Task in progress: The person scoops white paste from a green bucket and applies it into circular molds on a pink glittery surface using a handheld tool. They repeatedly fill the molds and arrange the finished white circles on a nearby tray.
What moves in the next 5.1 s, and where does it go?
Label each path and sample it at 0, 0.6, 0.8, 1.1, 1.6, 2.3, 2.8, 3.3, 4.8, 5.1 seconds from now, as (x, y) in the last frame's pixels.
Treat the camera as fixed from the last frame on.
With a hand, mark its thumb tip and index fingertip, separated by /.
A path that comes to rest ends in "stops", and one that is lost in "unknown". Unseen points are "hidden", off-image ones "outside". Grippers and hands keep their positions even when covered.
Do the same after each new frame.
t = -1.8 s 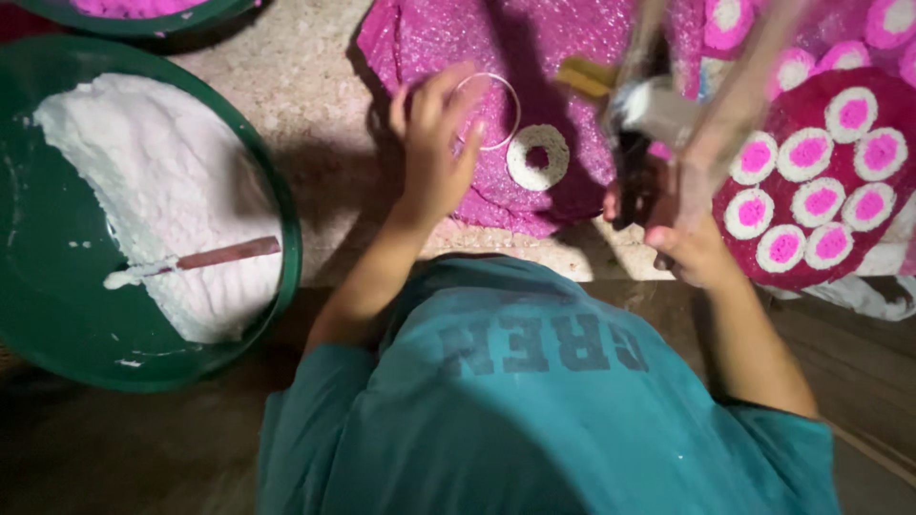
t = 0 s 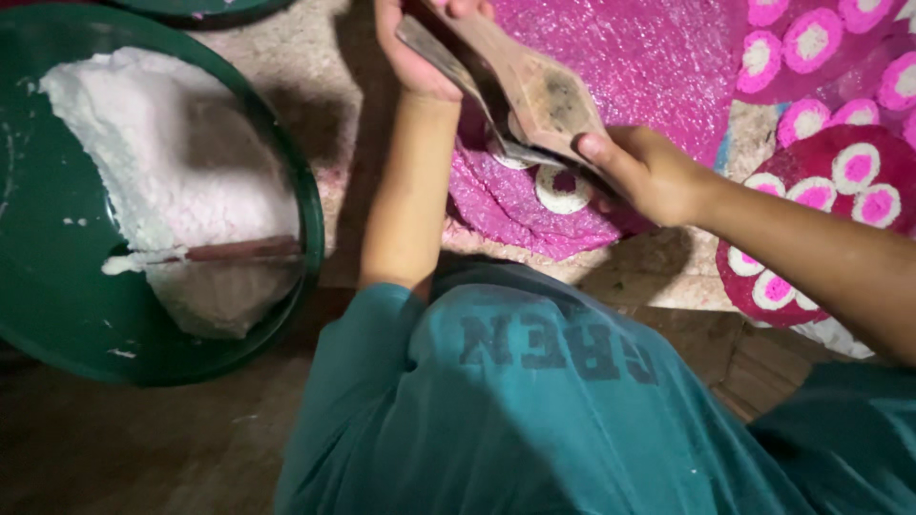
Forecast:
wooden dough press with brass nozzle: (532, 100) (756, 112) (777, 119) (776, 112) (756, 95) (540, 78) (529, 65) (506, 64) (748, 87) (739, 88)
thin plastic ring mold: hidden (514, 123) (514, 112) (485, 26) (487, 69) hidden hidden hidden (479, 13) (475, 47)
stack of glittery pink mesh mats: (594, 107) (594, 107) (594, 107) (558, 90) (584, 103) (584, 103) (584, 103) (584, 103) (548, 94) (580, 79)
left hand: outside/(435, 12) (513, 170)/(518, 60) (510, 148)/(501, 34) (449, 40)/outside (463, 117)/(478, 101) outside outside outside (443, 31)/outside (458, 96)/(462, 78)
right hand: (591, 137)/(586, 170) (841, 192)/(727, 180) (856, 198)/(739, 190) (842, 200)/(718, 178) (815, 182)/(691, 161) (610, 92)/(587, 153) (583, 85)/(601, 133) (556, 91)/(565, 122) (805, 154)/(708, 156) (798, 152)/(702, 152)

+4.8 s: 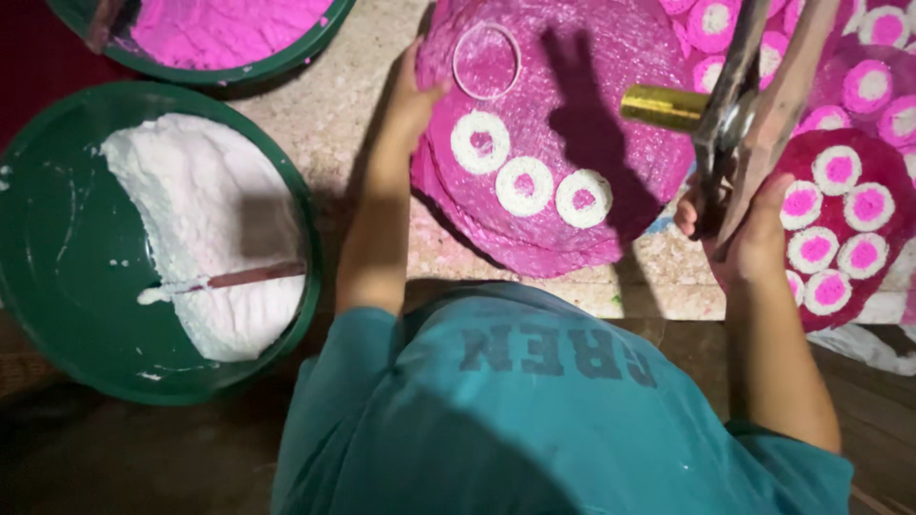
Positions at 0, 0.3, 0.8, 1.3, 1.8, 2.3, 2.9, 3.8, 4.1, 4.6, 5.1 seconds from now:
wooden dough press with brass nozzle: (741, 117) (733, 119) (601, 98) (526, 68) (621, 70) (669, 70) (487, 79) (469, 64) (500, 87) (674, 57) (775, 138)
thin plastic ring mold: (487, 61) (482, 93) (515, 119) (515, 119) (515, 119) (515, 119) (515, 119) (515, 119) (491, 121) (459, 124) (449, 128)
stack of glittery pink mesh mats: (551, 132) (576, 118) (576, 118) (576, 118) (553, 123) (527, 131) (541, 148) stops
left hand: (454, 79)/(415, 25) (469, 136)/(471, 120) (484, 82)/(493, 38) outside (461, 131)/(439, 89) (420, 137)/(359, 79) (329, 0)/(380, 28) unknown
right hand: (802, 177)/(709, 183) (795, 176)/(703, 179) (669, 137)/(619, 180) (583, 87)/(590, 127) (703, 100)/(632, 147) (750, 103)/(655, 132) (545, 87)/(565, 127) (515, 76)/(532, 100) (544, 89)/(559, 117) (727, 102)/(666, 132) (786, 205)/(717, 186)

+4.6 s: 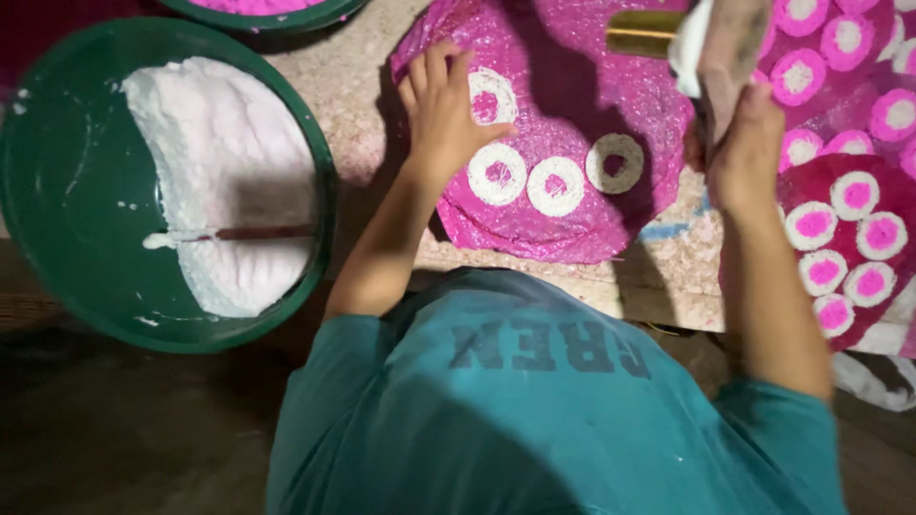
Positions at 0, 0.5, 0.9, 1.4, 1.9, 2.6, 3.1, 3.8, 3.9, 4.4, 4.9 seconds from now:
wooden dough press with brass nozzle: (708, 46) (811, 136) (838, 163) (825, 172) (816, 175) (703, 147) (520, 369) (268, 191) (240, 162) (154, 141) (122, 146)
thin plastic ring mold: (484, 102) (473, 107) (482, 106) hidden hidden (557, 93) (557, 93) (560, 57) (561, 54) (562, 41) (508, 21)
white dough ring: (484, 103) (484, 103) (484, 103) (484, 103) (484, 103) (484, 103) (484, 103) (484, 103) (484, 103) (484, 103) (465, 66)
left hand: (513, 129)/(469, 54) (493, 82)/(489, 81) (485, 91)/(480, 88) (488, 69)/(492, 85) (487, 104)/(483, 63) (603, 192)/(646, 103) (507, 370)/(545, 325) (255, 241)/(306, 234) (246, 218)/(291, 215) (179, 211)/(202, 143) (153, 207)/(192, 147)
right hand: (762, 92)/(696, 125) (819, 207)/(746, 186) (834, 233)/(763, 213) (824, 235)/(751, 220) (819, 235)/(749, 219) (715, 237)/(696, 223) (601, 368)/(588, 308) (386, 39)/(344, 14) (422, 27)/outside (550, 70)/(563, 43) (491, 79)/(493, 49)

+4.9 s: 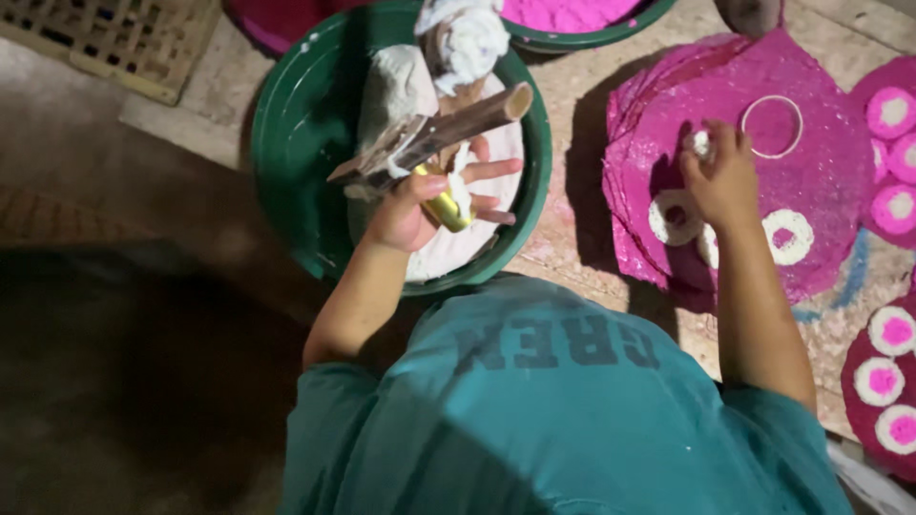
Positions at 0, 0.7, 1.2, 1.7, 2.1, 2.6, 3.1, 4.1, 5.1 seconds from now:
wooden dough press with brass nozzle: (437, 129) (430, 132) (321, 131) (282, 190) (252, 171) (239, 159) (330, 165) (357, 169) (360, 159)
wooden-handled knife: (479, 213) (479, 213) (479, 213) (394, 164) (374, 120) (412, 181) (439, 146) (451, 154) (426, 161)
white dough ring: (700, 145) (626, 100) (515, 34) hidden hidden hidden hidden hidden hidden
left hand: (438, 183)/(479, 145) (443, 186)/(452, 135) (344, 180)/(358, 136) (317, 198)/(278, 180) (287, 151)/(218, 120) (275, 153)/(215, 123) (341, 157)/(288, 113) (373, 177)/(325, 130) (378, 161)/(332, 119)
right hand: (688, 160)/(701, 135) (473, 172)/(476, 147) (517, 89)/(505, 48) (415, 180)/(406, 148) (407, 116)/(391, 103) (442, 188)/(403, 176) (475, 141)/(451, 144) (511, 161)/(499, 144) (407, 176)/(401, 157)

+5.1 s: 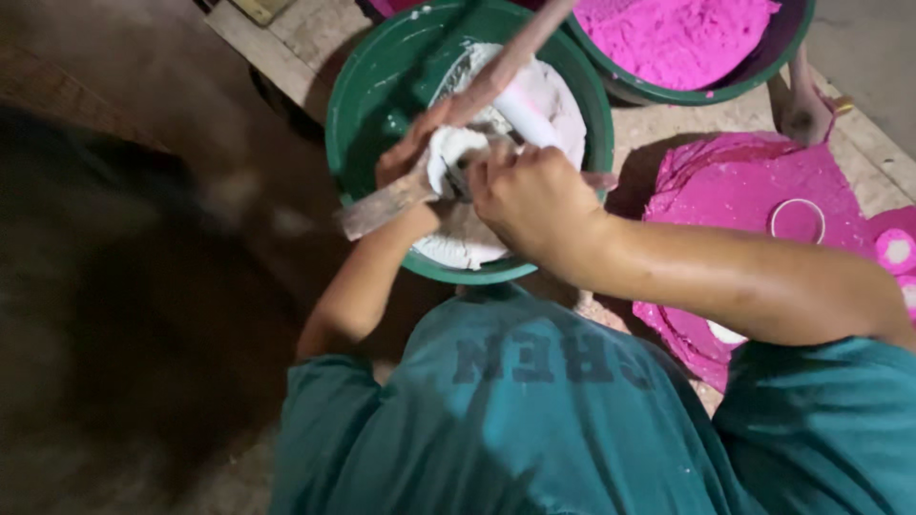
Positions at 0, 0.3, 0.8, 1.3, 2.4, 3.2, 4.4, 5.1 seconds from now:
wooden dough press with brass nozzle: (455, 150) (382, 114) (412, 116) (391, 94) (456, 143) (419, 126) (551, 148) (727, 302)
wooden-handled knife: (537, 179) (550, 131) (501, 126) (510, 130) (566, 137) (513, 161) hidden (618, 139)
left hand: (470, 158)/(448, 104) (429, 138)/(391, 92) (433, 111)/(402, 69) (430, 105)/(415, 63) (467, 169)/(456, 114) (450, 136)/(413, 69) (534, 211)/(550, 192) (708, 321)/(749, 309)
right hand: (514, 185)/(516, 166) (575, 163)/(560, 127) (535, 174)/(521, 144) (534, 166)/(520, 137) (543, 177)/(543, 158) (535, 195)/(523, 176) (670, 136)/(616, 73) (748, 342)/(818, 314)

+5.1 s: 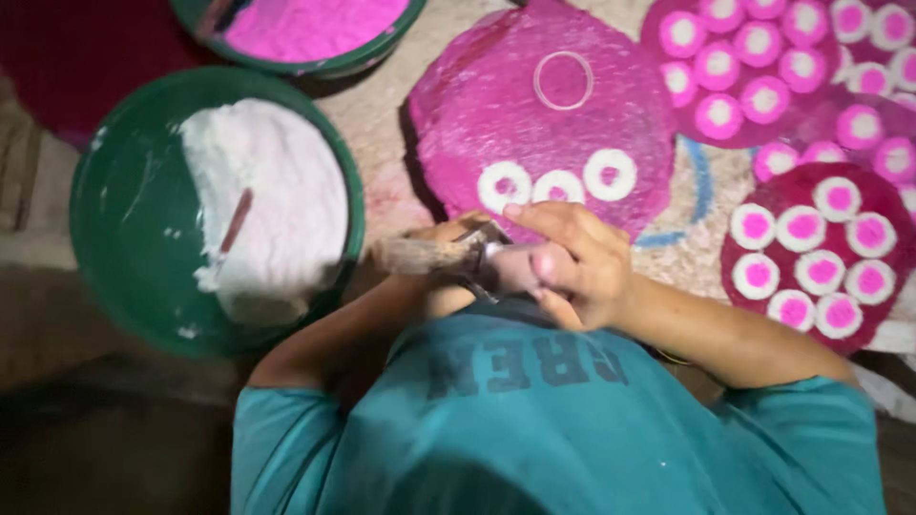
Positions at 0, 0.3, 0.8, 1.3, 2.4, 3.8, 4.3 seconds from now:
wooden dough press with brass nozzle: (487, 263) (588, 186) (722, 178) (698, 126) (545, 215) (543, 120) (527, 143)
thin plastic ring mold: (563, 80) (563, 80) (536, 78) (471, 115) (490, 163) stops
left hand: (493, 282)/(522, 235) (551, 232)/(594, 189) (516, 66)/(509, 44) (479, 146)/(477, 141) (390, 144)/(470, 71) unknown
right hand: (524, 286)/(531, 248) (648, 277)/(610, 198) (683, 275)/(691, 217) (665, 230)/(674, 152) (639, 219)/(576, 250) (606, 138)/(609, 152) (585, 162)/(589, 200)

